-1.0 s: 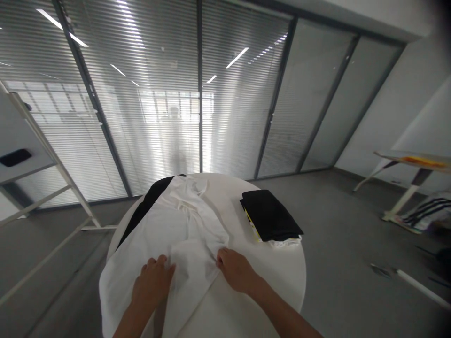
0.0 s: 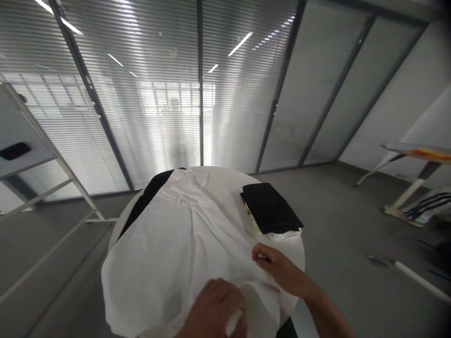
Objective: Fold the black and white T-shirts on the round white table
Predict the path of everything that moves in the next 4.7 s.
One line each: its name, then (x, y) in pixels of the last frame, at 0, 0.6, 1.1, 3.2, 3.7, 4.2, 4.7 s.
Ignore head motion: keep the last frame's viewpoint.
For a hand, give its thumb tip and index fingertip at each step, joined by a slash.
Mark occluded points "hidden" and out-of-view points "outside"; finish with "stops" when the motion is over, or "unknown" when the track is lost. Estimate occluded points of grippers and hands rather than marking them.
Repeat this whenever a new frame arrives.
white T-shirt: (189, 252) (187, 249) (186, 243) (194, 214) (191, 216) (193, 214) (197, 216)
left hand: (241, 320)/(241, 309) (189, 294)/(197, 296) (200, 287)/(206, 292) (148, 187)/(139, 181) unknown
right hand: (258, 261)/(254, 263) (228, 244)/(225, 231) (203, 209)/(201, 202) (231, 183)/(237, 175) (217, 190)/(215, 186) stops

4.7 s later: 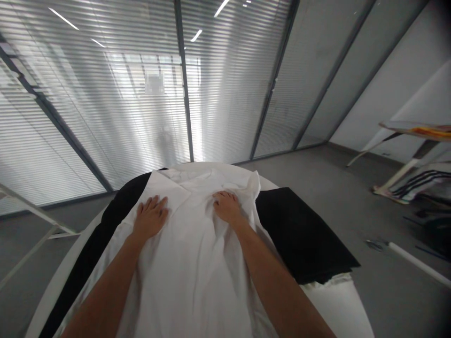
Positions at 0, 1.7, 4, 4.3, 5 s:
white T-shirt: (189, 249) (196, 246) (195, 245) (195, 245) (199, 246)
left hand: (166, 211)/(167, 199) (165, 210)/(166, 199) (165, 209)/(166, 199) (165, 210)/(166, 199) (210, 174)/(208, 181)
right hand: (218, 202)/(214, 196) (222, 155)/(224, 156) (239, 180)/(237, 182) (236, 177)/(233, 176) (207, 195)/(201, 177)

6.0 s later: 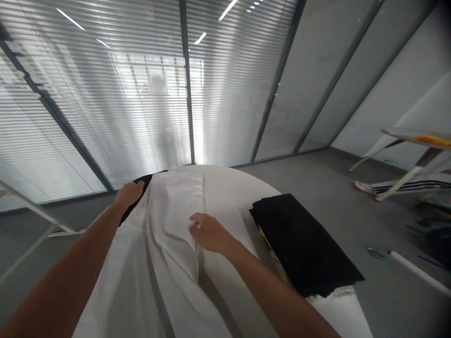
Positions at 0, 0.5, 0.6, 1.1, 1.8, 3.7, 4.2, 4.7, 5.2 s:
white T-shirt: (162, 258) (161, 265) (164, 266) (200, 261) (195, 271) (200, 267) (201, 260) (199, 264) (205, 276)
right hand: (191, 228)/(186, 223) (193, 223)/(193, 221) (200, 220)/(197, 217) (229, 196)/(228, 190) (211, 243)/(205, 234) (220, 241)/(218, 245) (223, 242)/(220, 246) (219, 235)/(224, 221) (236, 238)/(230, 224)

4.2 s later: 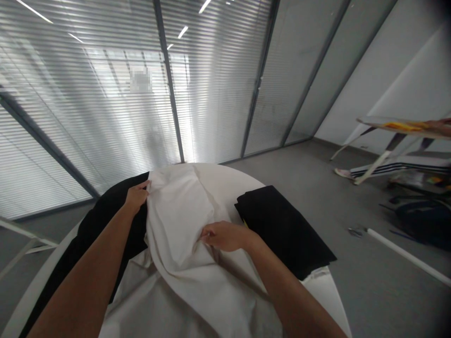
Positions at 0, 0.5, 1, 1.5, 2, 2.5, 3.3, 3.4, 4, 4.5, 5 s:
white T-shirt: (185, 261) (186, 265) (191, 276) (199, 295) (200, 324) outside outside outside outside outside (197, 311)
right hand: (206, 240)/(205, 245) (203, 234)/(209, 219) (219, 235)/(214, 222) (235, 302)/(237, 257) (267, 329)/(242, 275) outside/(244, 330) outside outside outside/(252, 313) outside (222, 242)/(222, 237)

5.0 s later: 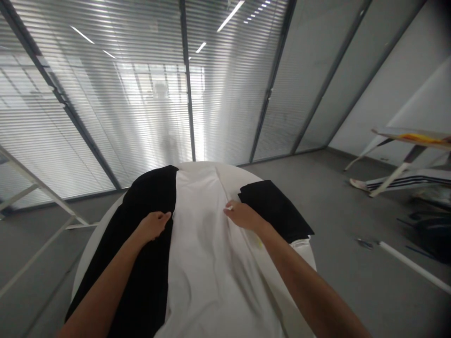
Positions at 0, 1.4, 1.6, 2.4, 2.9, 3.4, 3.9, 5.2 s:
white T-shirt: (206, 252) (206, 229) (205, 227) (203, 222) (203, 224) (202, 233) (203, 231) (203, 235)
left hand: (173, 214)/(168, 225) (186, 181)/(187, 179) (187, 182)/(186, 179) (181, 178)/(178, 176) (179, 183)/(177, 181) (177, 181)/(176, 183) (184, 184)/(184, 180) (189, 188)/(186, 185)
right hand: (226, 211)/(226, 210) (222, 185)/(222, 184) (222, 185)/(224, 182) (228, 175)/(229, 168) (226, 178)/(226, 173) (223, 185)/(226, 184) (219, 184)/(222, 181) (216, 189)/(217, 183)

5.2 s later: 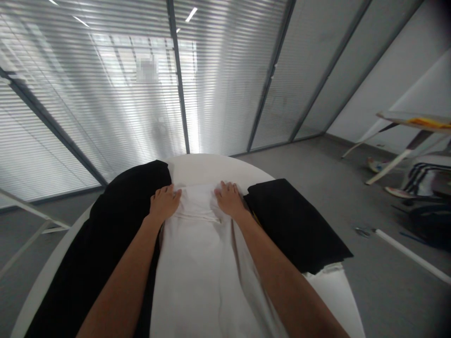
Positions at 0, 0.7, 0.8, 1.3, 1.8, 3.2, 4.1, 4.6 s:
white T-shirt: (201, 255) (201, 255) (201, 253) (202, 249) (208, 264) (205, 260) (208, 260) (205, 265)
left hand: (181, 192)/(178, 187) (176, 192)/(173, 192) (174, 189)/(172, 187) (165, 179)/(162, 172) (153, 202)/(162, 199) (178, 199)/(174, 200) (179, 230)/(163, 245) (172, 282)/(170, 279)
right hand: (216, 192)/(216, 184) (221, 189)/(220, 190) (223, 186)/(222, 186) (230, 172)/(230, 170) (244, 185)/(241, 183) (219, 194)/(226, 195) (218, 221)/(217, 204) (223, 249)/(222, 228)

